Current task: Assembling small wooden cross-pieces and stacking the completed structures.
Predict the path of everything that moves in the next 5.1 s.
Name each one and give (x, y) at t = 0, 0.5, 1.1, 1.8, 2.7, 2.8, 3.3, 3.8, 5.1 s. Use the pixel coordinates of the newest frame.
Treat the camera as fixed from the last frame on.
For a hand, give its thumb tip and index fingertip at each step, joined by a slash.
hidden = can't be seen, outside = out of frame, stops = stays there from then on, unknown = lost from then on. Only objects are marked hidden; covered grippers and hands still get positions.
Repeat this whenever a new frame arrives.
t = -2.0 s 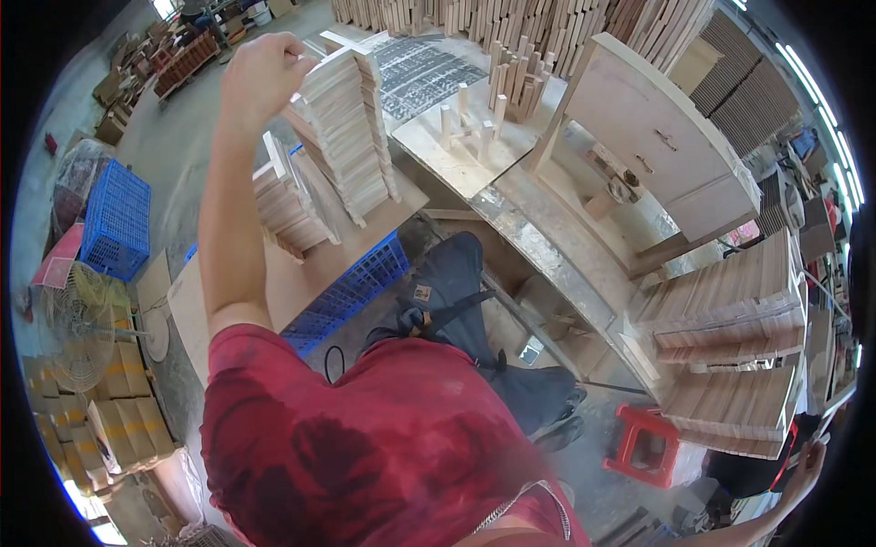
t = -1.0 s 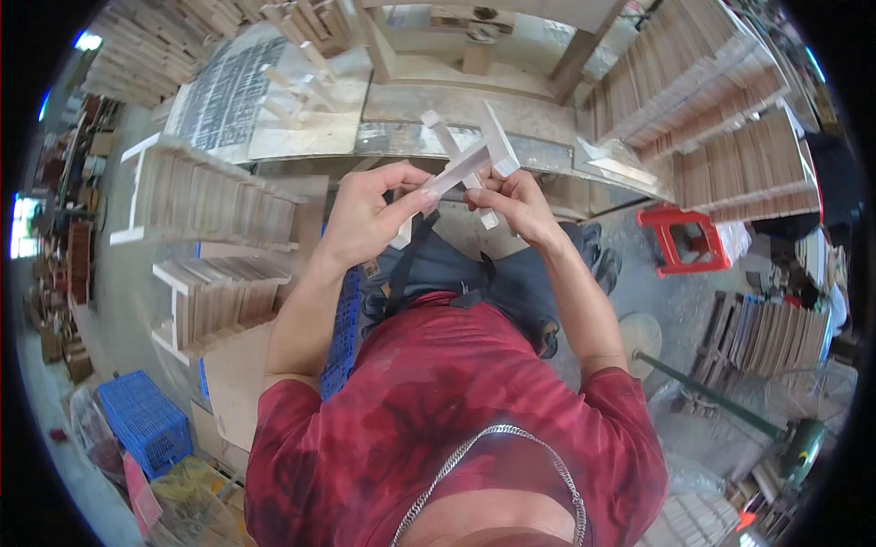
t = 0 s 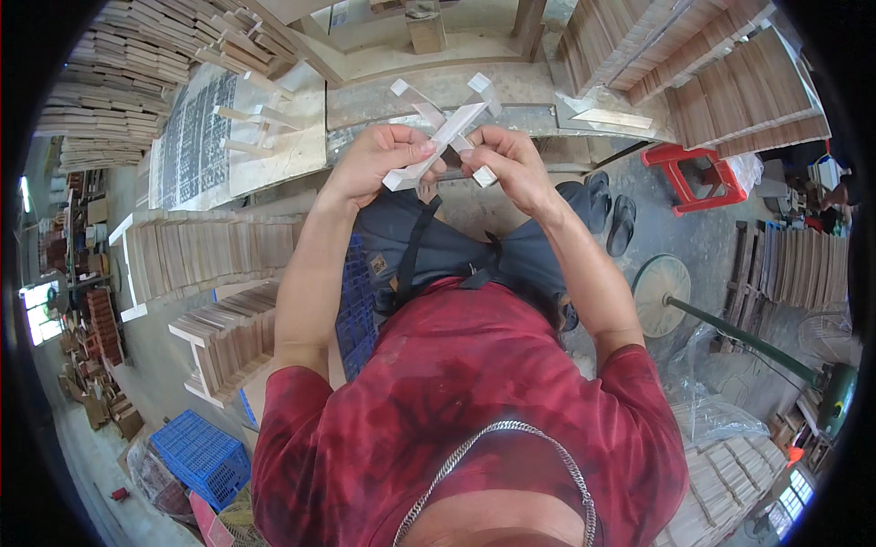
H-shaped wooden piece: (441, 139) (448, 138) (458, 150) (457, 147) (440, 162) (443, 166) (404, 154) (400, 172) (394, 202)
H-shaped wooden piece: (441, 127) (445, 134) (459, 154) (457, 147) (440, 162) (443, 166) (404, 154) (400, 172) (397, 205)
left hand: (431, 147)/(436, 153) (437, 147)/(443, 142) (448, 159)/(451, 142) (442, 158)/(447, 144) (433, 179)/(433, 166) (435, 173)/(436, 160) (404, 163)/(405, 154) (394, 179)/(392, 171) (391, 226)/(384, 203)
right hand: (467, 155)/(464, 160) (466, 158)/(462, 155) (451, 138)/(461, 167) (442, 150)/(448, 157) (449, 166)/(454, 166) (449, 167)/(452, 167) (530, 139)/(518, 144) (582, 134)/(550, 99) (426, 181)/(427, 184)

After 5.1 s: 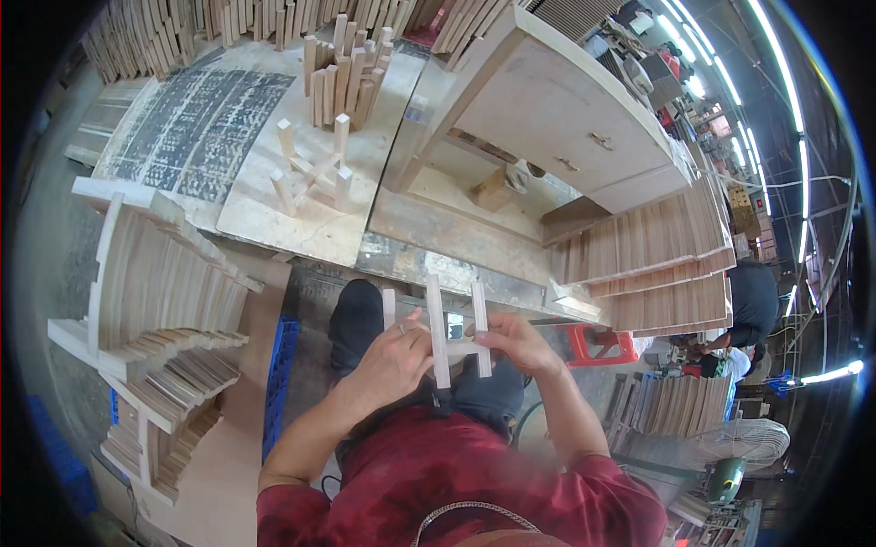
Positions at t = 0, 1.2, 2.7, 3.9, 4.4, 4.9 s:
H-shaped wooden piece: (441, 342) (315, 166) stops
H-shaped wooden piece: (443, 346) (315, 166) stops
H-shaped wooden piece: (100, 271) (100, 271) (100, 271) (535, 349) (500, 305) (489, 301)
H-shaped wooden piece: hidden hidden (721, 219) (508, 308) (500, 308) (496, 305)
left hand: (433, 363)/(437, 342) (311, 219)/(273, 179) (73, 272)/(34, 249) (509, 387)/(512, 367) (500, 322)/(489, 322) (488, 319)/(477, 319)
right hand: (478, 335)/(468, 334) (358, 169)/(358, 163) (727, 248)/(731, 221) (512, 340)/(509, 327) (508, 331)/(502, 323) (500, 324)/(494, 316)

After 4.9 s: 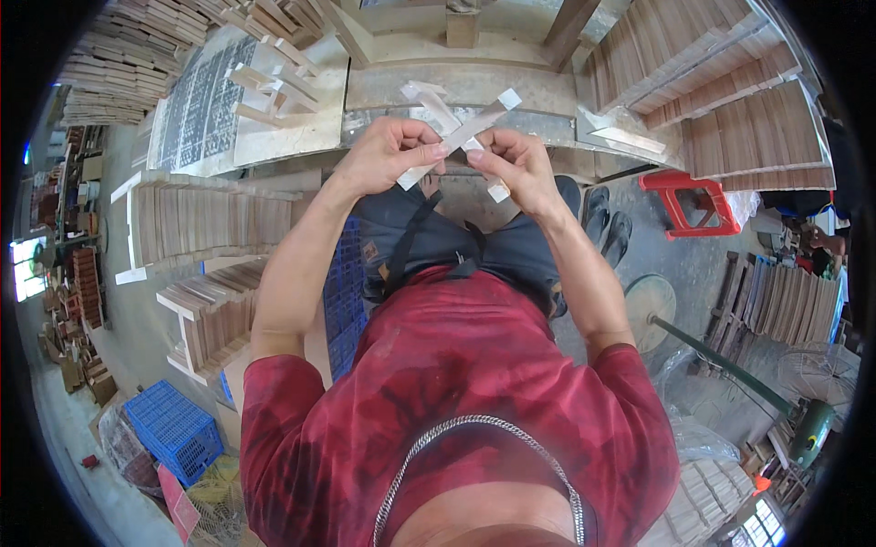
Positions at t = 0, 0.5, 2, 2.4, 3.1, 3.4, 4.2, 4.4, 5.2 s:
H-shaped wooden piece: (460, 135) (462, 151) (293, 79) (251, 55) (288, 76) (286, 77) hidden hidden hidden
H-shaped wooden piece: (457, 135) (462, 150) (278, 85) (245, 58) (284, 78) (284, 78) hidden hidden hidden
H-shaped wooden piece: (131, 230) (131, 230) (131, 230) (131, 230) (131, 230) (131, 230) (131, 230) (121, 235) (66, 264)
H-shaped wooden piece: hidden hidden hidden hidden hidden hidden (757, 10) hidden (590, 49)
left hand: (444, 153)/(441, 157) (460, 163)/(463, 148) (258, 182)/(220, 172) (261, 130)/(249, 126) (293, 111)/(263, 110) (293, 110)/(272, 114) (127, 240)/(133, 242) (93, 253)/(86, 251) (87, 281)/(88, 275)
right hand: (470, 157)/(466, 151) (462, 154)/(477, 170) (313, 72)/(314, 66) (271, 40)/(265, 30) (335, 92)/(337, 71) (303, 111)/(325, 75) unknown

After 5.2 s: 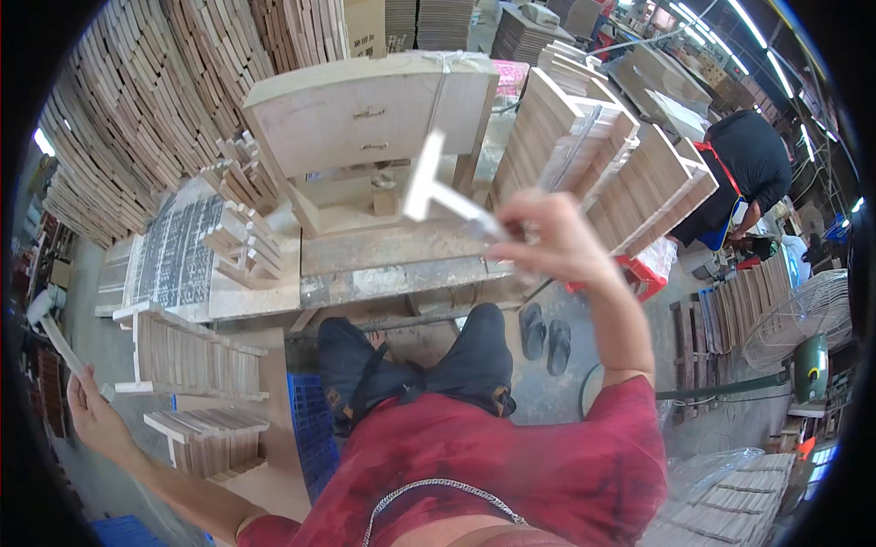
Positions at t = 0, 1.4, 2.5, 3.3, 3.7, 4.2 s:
H-shaped wooden piece: (66, 349) (379, 276) (393, 297) (376, 270) (378, 267) (337, 282)
H-shaped wooden piece: (463, 208) (373, 272) (386, 299) (360, 276) (364, 279) (331, 287)
left hand: (89, 372)/(89, 369) (367, 288)/(369, 294) (382, 308)/(381, 294) (367, 292)/(368, 281) (370, 294)/(372, 283) (336, 305)/(331, 291)
right hand: (495, 252)/(502, 230) (385, 293)/(387, 291) (389, 295)/(390, 297) (390, 290)/(382, 271) (396, 291)/(375, 273) (443, 278)/(441, 275)

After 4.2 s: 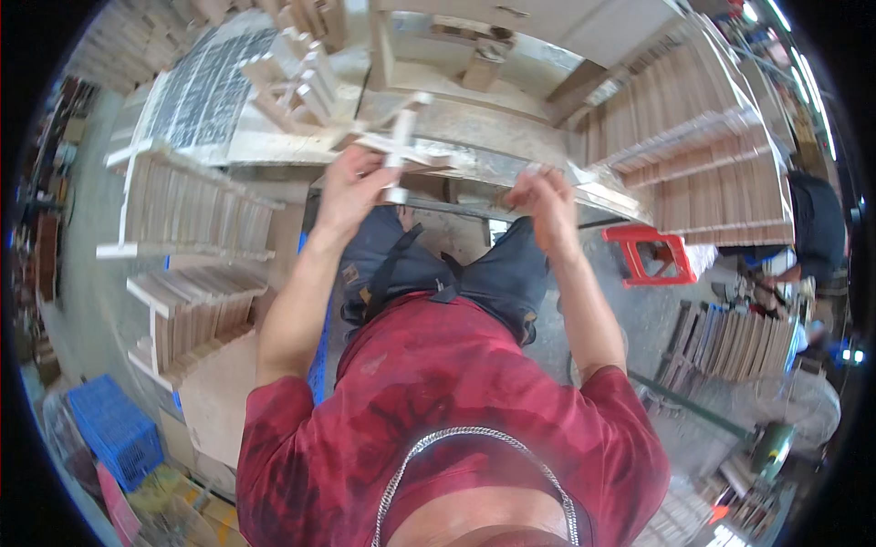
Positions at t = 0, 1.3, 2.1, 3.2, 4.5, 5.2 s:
H-shaped wooden piece: (398, 145) (350, 144) (272, 45) (289, 76) hidden hidden
H-shaped wooden piece: (396, 149) (359, 145) (272, 45) (289, 76) hidden hidden
H-shaped wooden piece: (127, 201) (127, 201) (127, 201) (127, 201) (127, 201) (78, 181)
left hand: (396, 171)/(393, 153) (329, 172)/(325, 152) (269, 143)/(265, 138) (304, 115)/(267, 103) (101, 223)/(78, 218) (91, 210)/(86, 219)
right hand: (526, 181)/(522, 176) (393, 87)/(391, 81) (307, 12)/(306, 9) (306, 88)/(318, 29) (771, 129)/(772, 116) (480, 166)/(496, 154)

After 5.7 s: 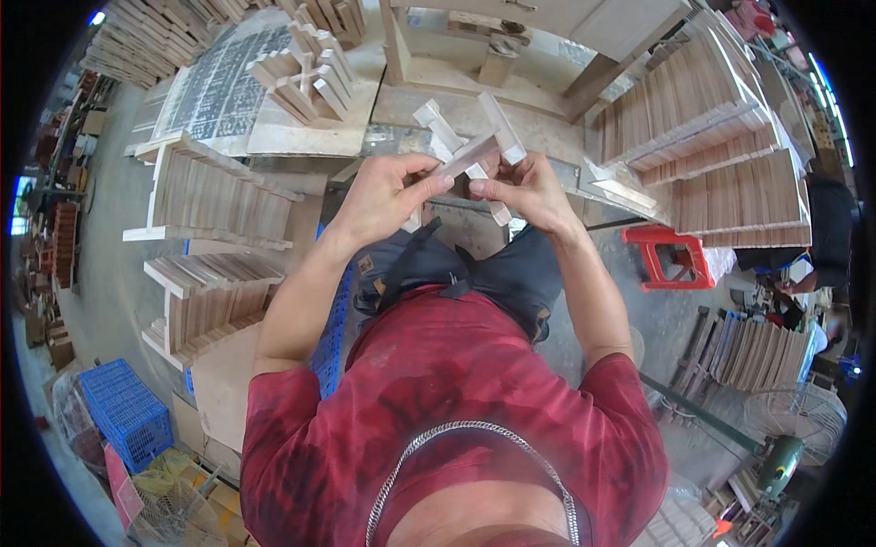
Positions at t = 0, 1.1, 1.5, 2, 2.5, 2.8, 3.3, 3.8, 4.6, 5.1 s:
H-shaped wooden piece: (463, 159) (460, 167) (472, 178) (464, 149) (470, 154) (466, 150) (462, 155) (444, 141) (393, 137) (285, 11)
H-shaped wooden piece: (458, 153) (455, 164) (469, 178) (462, 149) (464, 152) (462, 150) (462, 155) (444, 146) (410, 148) (280, 12)
left hand: (447, 185)/(443, 183) (454, 175)/(454, 163) (465, 188)/(465, 173) (456, 172)/(462, 159) (463, 171)/(468, 159) (459, 169)/(464, 157) (453, 173)/(452, 161) (432, 159)/(433, 152) (390, 171)/(391, 145) (277, 131)/(270, 131)
right hand: (474, 186)/(476, 175) (469, 187)/(472, 184) (480, 162)/(474, 165) (494, 168)/(505, 146) (494, 179)/(488, 155) (496, 181)/(487, 153) (515, 184)/(510, 152) (561, 186)/(558, 185) (448, 102)/(440, 96) outside

